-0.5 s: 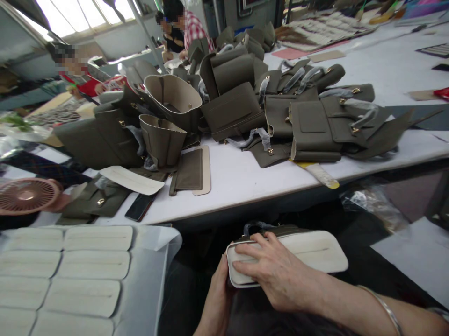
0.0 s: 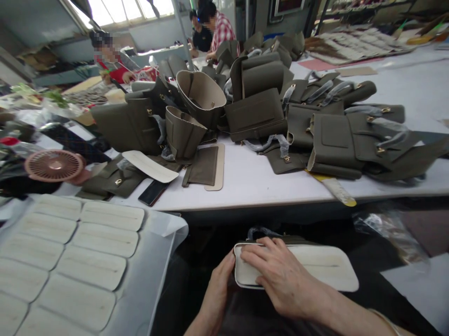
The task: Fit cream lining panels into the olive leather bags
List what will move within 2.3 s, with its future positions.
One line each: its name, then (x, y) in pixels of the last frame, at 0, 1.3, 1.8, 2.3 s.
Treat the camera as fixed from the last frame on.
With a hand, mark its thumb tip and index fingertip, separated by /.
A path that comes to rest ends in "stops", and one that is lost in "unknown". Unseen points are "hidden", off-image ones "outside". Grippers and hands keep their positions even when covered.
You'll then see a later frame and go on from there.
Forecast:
cream lining panel: (297, 266) (299, 267) (314, 267) (314, 261)
olive leather bag: (261, 306) (267, 305) (318, 304) (347, 313)
left hand: (233, 255)/(240, 245) (242, 257)/(239, 239) (291, 271)/(323, 269) (360, 295)/(360, 273)
right hand: (264, 279)/(240, 259) (275, 291)/(243, 251) (339, 254)/(329, 259) (335, 242)/(313, 245)

